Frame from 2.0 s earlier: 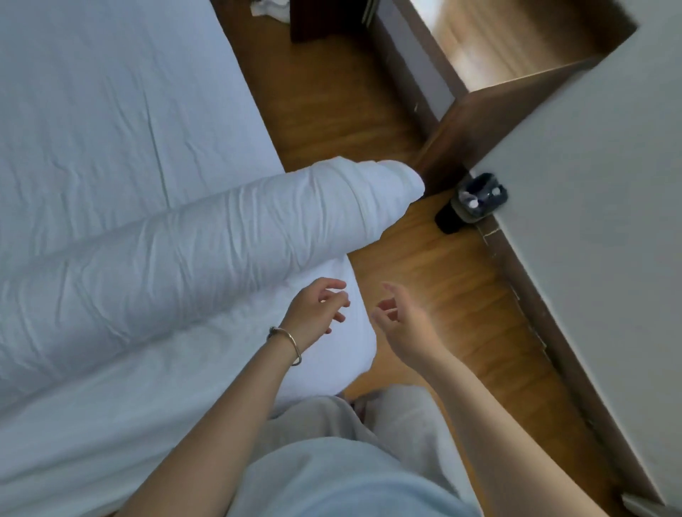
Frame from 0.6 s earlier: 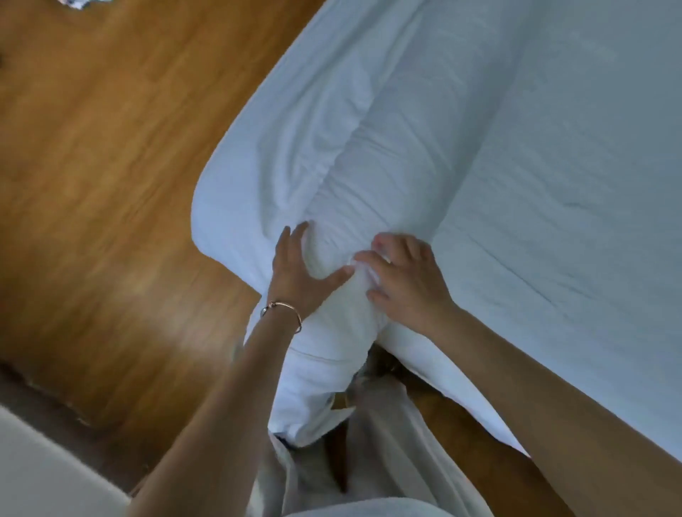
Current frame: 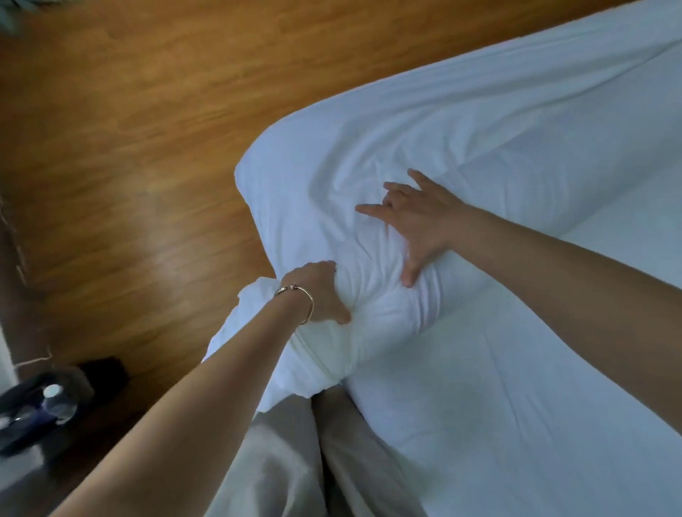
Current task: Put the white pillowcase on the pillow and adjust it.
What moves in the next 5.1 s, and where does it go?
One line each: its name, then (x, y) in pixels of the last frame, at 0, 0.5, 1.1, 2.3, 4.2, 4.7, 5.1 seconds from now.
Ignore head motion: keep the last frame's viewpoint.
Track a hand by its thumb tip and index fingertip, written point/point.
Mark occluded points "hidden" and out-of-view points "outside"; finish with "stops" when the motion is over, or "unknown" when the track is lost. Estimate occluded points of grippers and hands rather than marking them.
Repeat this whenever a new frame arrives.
rolled white duvet with cover: (469, 203) (492, 232) (476, 209) (472, 153) (471, 76) (471, 20) (454, 41)
left hand: (348, 318)/(335, 280) (369, 327)/(369, 305) (396, 272)/(363, 235) (373, 186)/(343, 197) (357, 64)/(356, 76) unknown
right hand: (403, 288)/(362, 200) (427, 332)/(431, 289) (407, 283)/(419, 247) (370, 203)/(386, 198) (351, 130)/(376, 136) (352, 119)/(377, 135) (352, 119)/(368, 133)

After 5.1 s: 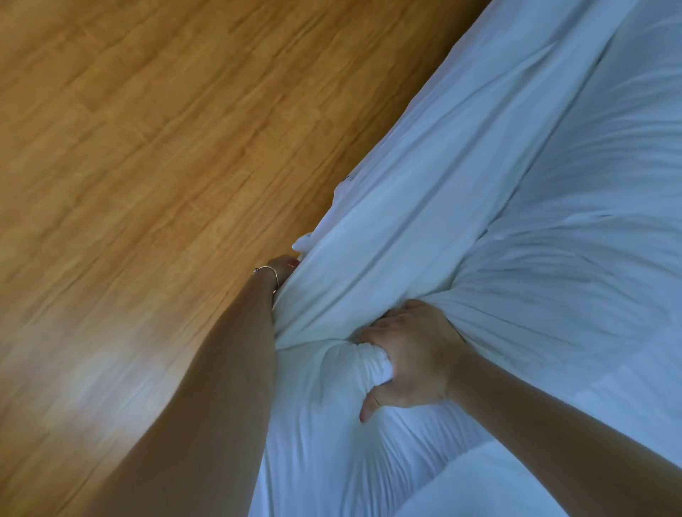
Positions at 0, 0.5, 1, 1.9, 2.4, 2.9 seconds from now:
rolled white duvet with cover: (485, 261) (467, 267) (455, 271) (498, 331) (533, 345) (539, 356)
right hand: (352, 418)/(355, 351) (351, 410)/(352, 348) (349, 413)/(353, 348) (384, 398)/(389, 322) (395, 425)/(408, 418) outside/(425, 513)

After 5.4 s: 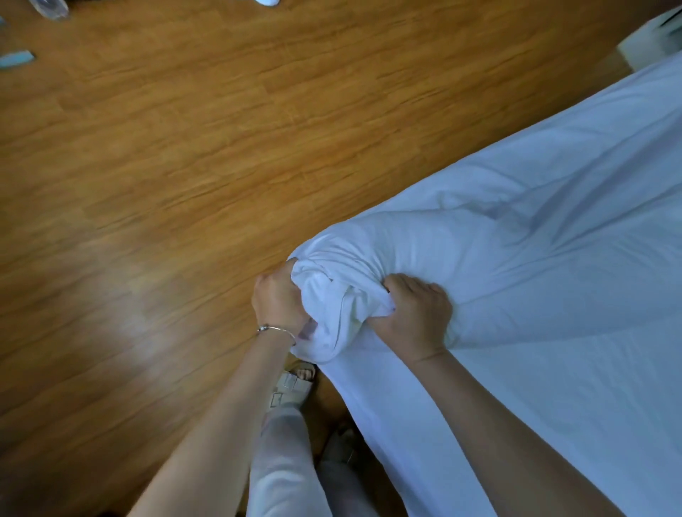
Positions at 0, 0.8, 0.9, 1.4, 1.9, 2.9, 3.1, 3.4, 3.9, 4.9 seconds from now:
rolled white duvet with cover: (501, 245) (492, 260) (500, 263) (518, 270) (495, 272) (487, 255) (473, 248) (453, 251) (450, 255) (449, 265)
left hand: (314, 291)/(301, 280) (318, 330)/(320, 324) (322, 327)/(324, 329) (311, 354)/(318, 346) (302, 359)/(325, 353) (286, 288)/(289, 277) (279, 277)/(284, 286) (278, 270)/(304, 277) (286, 276)/(295, 288) (293, 315)/(284, 307)
right hand: (369, 301)/(389, 303) (412, 344)/(396, 342) (411, 367)/(395, 349) (387, 345)/(398, 335) (403, 355)/(389, 359) (361, 343)/(369, 262) (354, 336)/(367, 259) (346, 336)/(371, 267) (344, 329)/(363, 265) (345, 336)/(364, 267)

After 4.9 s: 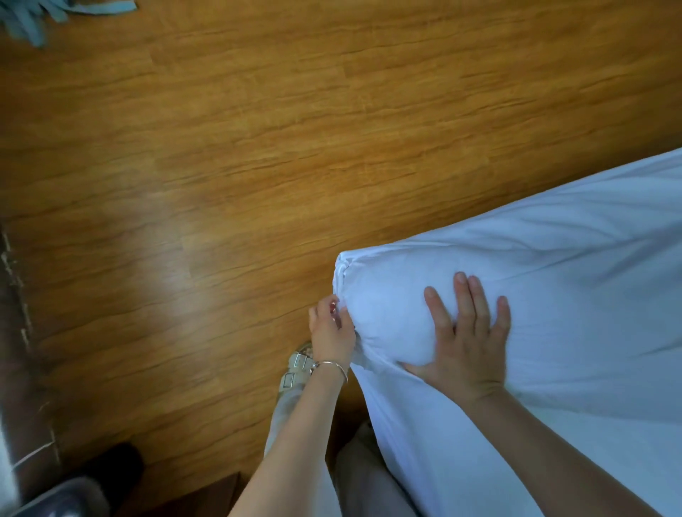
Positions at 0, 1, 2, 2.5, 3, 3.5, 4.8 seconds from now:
rolled white duvet with cover: (527, 298) (629, 352) outside outside outside outside outside
left hand: (345, 310)/(336, 299) (538, 333)/(529, 287) outside (680, 415)/outside (659, 437)/outside (620, 456)/(656, 455) (550, 431)/(569, 369)
right hand: (397, 345)/(436, 282) (456, 380)/(470, 335) outside outside outside (680, 441)/outside (630, 458)/(657, 393)

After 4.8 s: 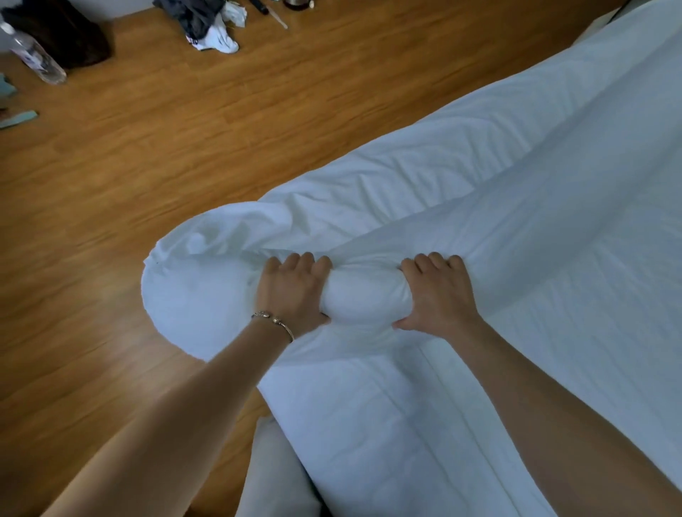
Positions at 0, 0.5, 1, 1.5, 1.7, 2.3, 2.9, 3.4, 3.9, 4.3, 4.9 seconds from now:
rolled white duvet with cover: (448, 229) (416, 235) (428, 282) (395, 274) (369, 267) (325, 268) (298, 260) (292, 270) (288, 273) (279, 275) (311, 261)
left hand: (322, 326)/(317, 270) (303, 341)/(310, 267) (310, 437)/(284, 392) (183, 294)/(199, 291) (120, 264)/(133, 277) (196, 274)/(197, 281) (195, 255)/(192, 269) (210, 276)/(203, 282) (205, 277)/(207, 280) (198, 263)/(205, 267) (228, 285)/(250, 272)
right hand: (395, 331)/(405, 273) (341, 339)/(342, 279) (395, 401)/(388, 371) (283, 292)/(312, 306) (254, 247)/(268, 257) (226, 252)/(234, 240) (218, 236)/(223, 228) (228, 252)/(232, 253) (233, 254)/(235, 257) (213, 234)/(219, 239) (269, 270)/(287, 280)

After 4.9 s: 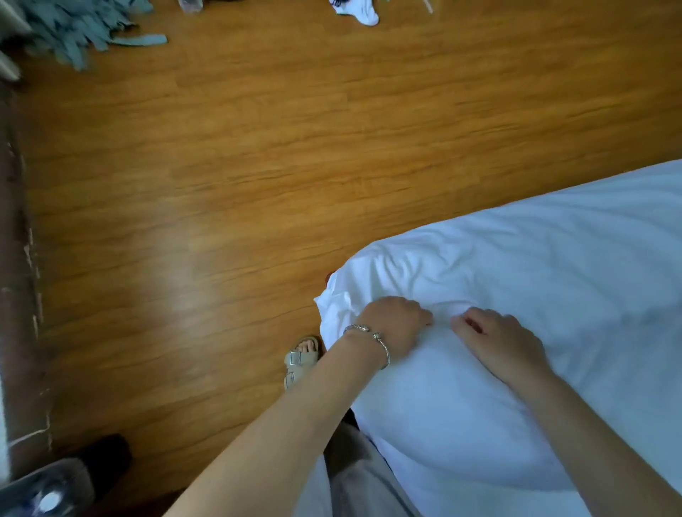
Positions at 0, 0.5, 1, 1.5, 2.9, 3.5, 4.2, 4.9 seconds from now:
rolled white duvet with cover: (522, 330) (615, 396) (659, 425) outside outside outside outside outside
left hand: (411, 322)/(430, 311) (429, 343)/(417, 332) (451, 378)/(433, 367) (500, 465)/(448, 426) outside outside/(505, 495) outside/(509, 497) outside
right hand: (458, 319)/(461, 328) (509, 415)/(534, 450) (509, 467)/(537, 481) outside/(564, 489) outside outside outside outside

